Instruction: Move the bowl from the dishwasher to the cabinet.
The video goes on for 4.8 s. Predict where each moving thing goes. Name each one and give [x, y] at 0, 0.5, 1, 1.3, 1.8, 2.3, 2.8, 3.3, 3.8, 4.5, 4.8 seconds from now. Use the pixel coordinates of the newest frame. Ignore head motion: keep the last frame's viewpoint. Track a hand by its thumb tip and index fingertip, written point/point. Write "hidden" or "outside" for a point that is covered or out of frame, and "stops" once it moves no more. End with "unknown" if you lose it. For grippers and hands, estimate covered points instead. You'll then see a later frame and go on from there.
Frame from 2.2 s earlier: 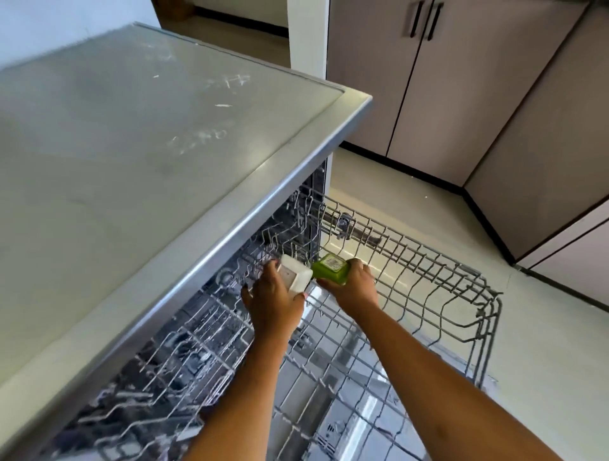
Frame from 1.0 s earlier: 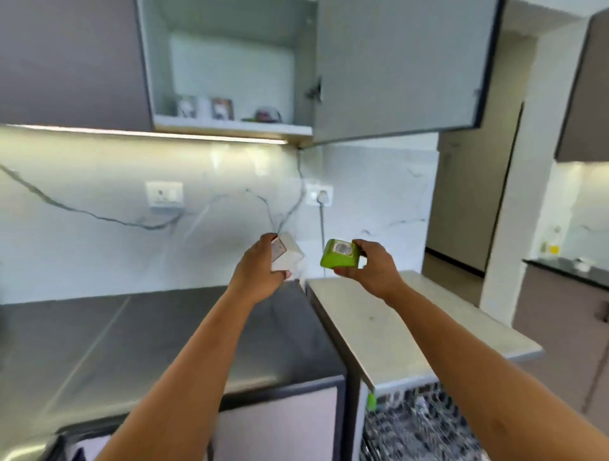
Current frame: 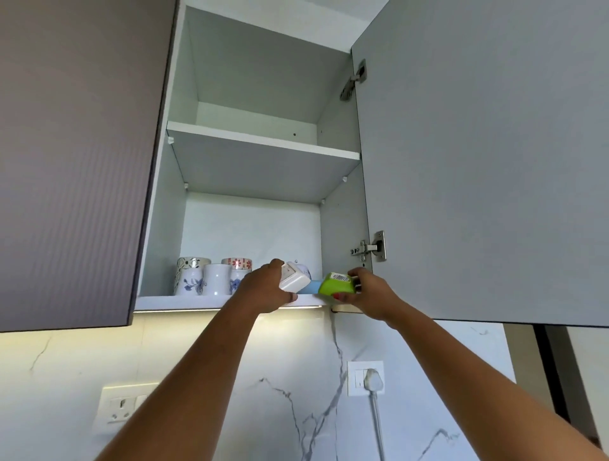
cabinet door with paper drawing: [490, 166] [490, 166] [490, 166] [490, 166] [490, 166] [490, 166] [490, 166] [490, 166] [554, 88] outside [436, 33]
left hand: [297, 296]/[282, 268] [295, 298]/[284, 294] [292, 291]/[283, 292] [287, 288]/[287, 285] [289, 285]/[286, 276] [292, 311]/[284, 287] [367, 357]/[344, 307] outside outside outside [321, 197]/[267, 97]
right hand: [334, 297]/[349, 276] [330, 290]/[339, 282] [344, 287]/[328, 279] [343, 285]/[325, 279] [342, 286]/[334, 275] [345, 315]/[347, 292] [435, 346]/[440, 289] outside outside outside [353, 385]/[342, 264]

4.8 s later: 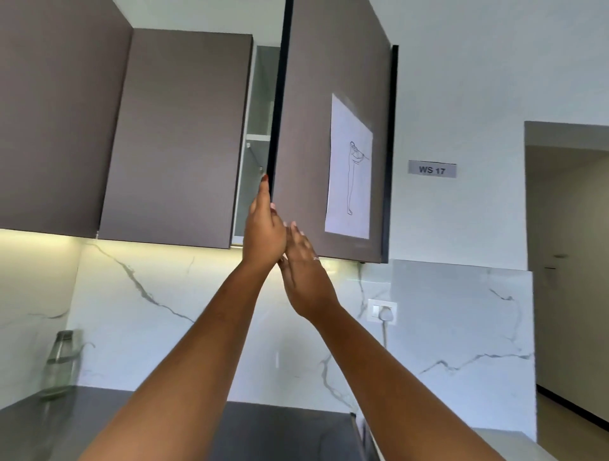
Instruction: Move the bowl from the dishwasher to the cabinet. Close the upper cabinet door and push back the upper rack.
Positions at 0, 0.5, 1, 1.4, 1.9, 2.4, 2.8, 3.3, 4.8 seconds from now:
cabinet door with paper drawing: [331, 133] [292, 162] [286, 183] [275, 202] [275, 202] [275, 202] hidden hidden hidden
left hand: [274, 203]/[261, 173] [229, 227]/[226, 198] [250, 242]/[236, 226] [252, 243]/[237, 226] [256, 250]/[237, 224] [308, 340]/[295, 316] outside outside outside
right hand: [279, 253]/[284, 222] [254, 256]/[273, 232] [261, 269]/[271, 241] [265, 276]/[275, 246] [271, 281]/[273, 246] [310, 352]/[330, 323] outside unknown

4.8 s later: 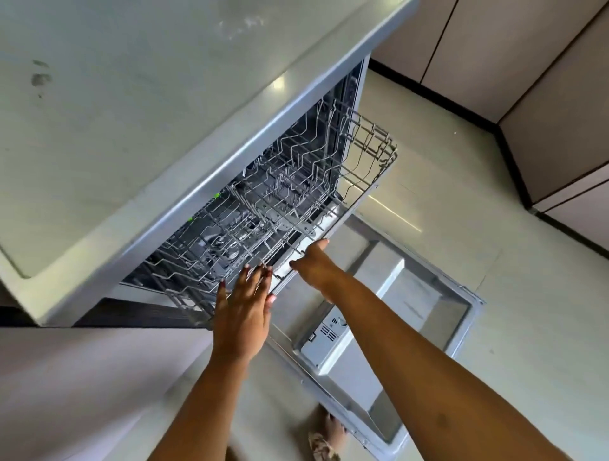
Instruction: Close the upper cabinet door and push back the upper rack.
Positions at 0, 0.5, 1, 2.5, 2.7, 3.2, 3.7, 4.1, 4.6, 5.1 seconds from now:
upper dishwasher wire rack: [266, 214] [265, 200] [255, 191] [215, 212] stops
lower dishwasher wire rack: hidden hidden [269, 235] [253, 222] [261, 227] [287, 254] [310, 273] [324, 282] [336, 291] [330, 287]
left hand: [270, 293]/[266, 277] [257, 273]/[250, 264] [209, 241]/[210, 217] [263, 291]/[250, 272] [275, 307]/[264, 285] [318, 352]/[304, 323] [348, 384]/[335, 355] [370, 405]/[359, 376] [392, 430]/[377, 401] [356, 409]/[341, 381]
right hand: [298, 263]/[320, 242] [286, 249]/[312, 222] [248, 219]/[268, 199] [270, 259]/[263, 245] [283, 267]/[277, 250] [329, 301]/[325, 296] [369, 332]/[364, 326] [401, 356]/[394, 348] [427, 378]/[413, 365] [398, 387]/[382, 366]

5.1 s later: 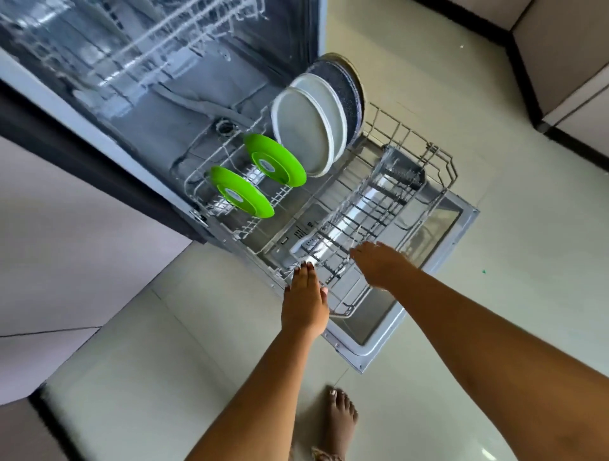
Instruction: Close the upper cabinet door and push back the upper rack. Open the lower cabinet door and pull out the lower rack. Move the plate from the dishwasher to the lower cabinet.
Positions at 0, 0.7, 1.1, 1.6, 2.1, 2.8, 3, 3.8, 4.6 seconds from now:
cabinet door with black handle: [71, 247] [71, 247] [71, 247] outside outside [110, 201] [99, 193] [123, 200] [123, 200]
left hand: [320, 283]/[306, 258] outside outside outside unknown
right hand: [370, 265]/[355, 248] outside outside outside outside [103, 250]/[115, 226] [126, 230]/[112, 224] [273, 218]/[260, 233] [391, 151]/[381, 149]

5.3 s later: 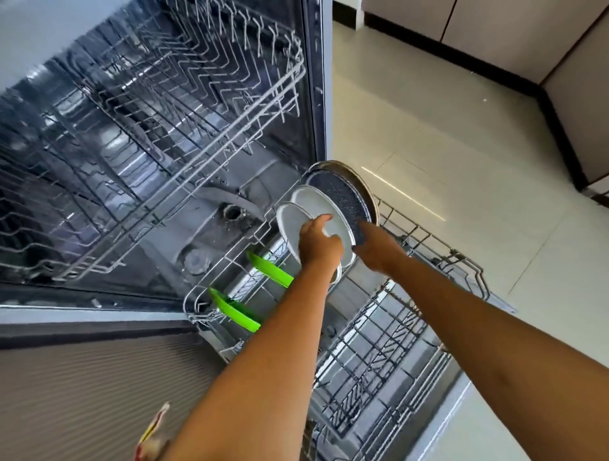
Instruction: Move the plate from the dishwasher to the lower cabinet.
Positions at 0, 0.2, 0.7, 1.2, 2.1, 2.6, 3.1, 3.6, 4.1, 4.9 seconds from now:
white round plate: [297, 233] [298, 234] [295, 242] [275, 252] outside outside outside outside outside outside
white round plate: [328, 214] [323, 210] [319, 227] [357, 248] outside outside outside outside outside outside
left hand: [333, 236]/[334, 216] [334, 235]/[330, 226] [298, 235]/[301, 224] [260, 293]/[243, 281] outside outside outside outside outside outside
right hand: [352, 246]/[359, 219] [337, 236]/[345, 217] [341, 233]/[339, 224] [382, 228]/[382, 222] outside outside outside outside outside outside

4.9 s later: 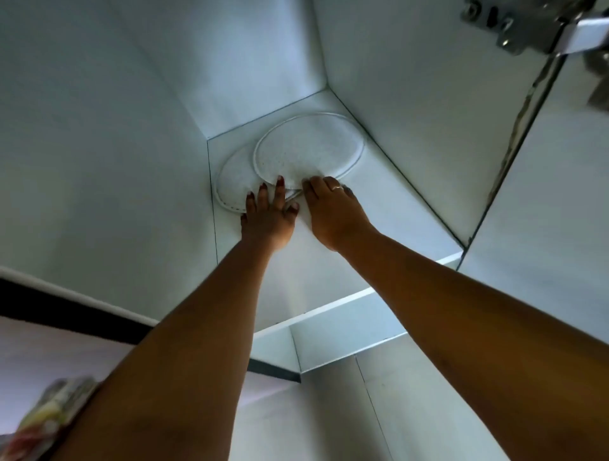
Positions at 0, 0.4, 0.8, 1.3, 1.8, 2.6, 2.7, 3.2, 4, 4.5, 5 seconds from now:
white round plate: [243, 179] [238, 161] [237, 159] [234, 155] [234, 155] hidden hidden hidden hidden hidden hidden
white round plate: [309, 150] [297, 129] [300, 127] [300, 120] [300, 120] hidden hidden hidden hidden hidden hidden
left hand: [293, 201]/[276, 174] [285, 175]/[271, 155] [285, 171]/[267, 152] [292, 226]/[275, 204] [401, 382]/[364, 333] unknown
right hand: [312, 205]/[306, 173] [299, 176]/[300, 148] [298, 178]/[296, 152] [312, 220]/[314, 193] [412, 379]/[398, 305] unknown

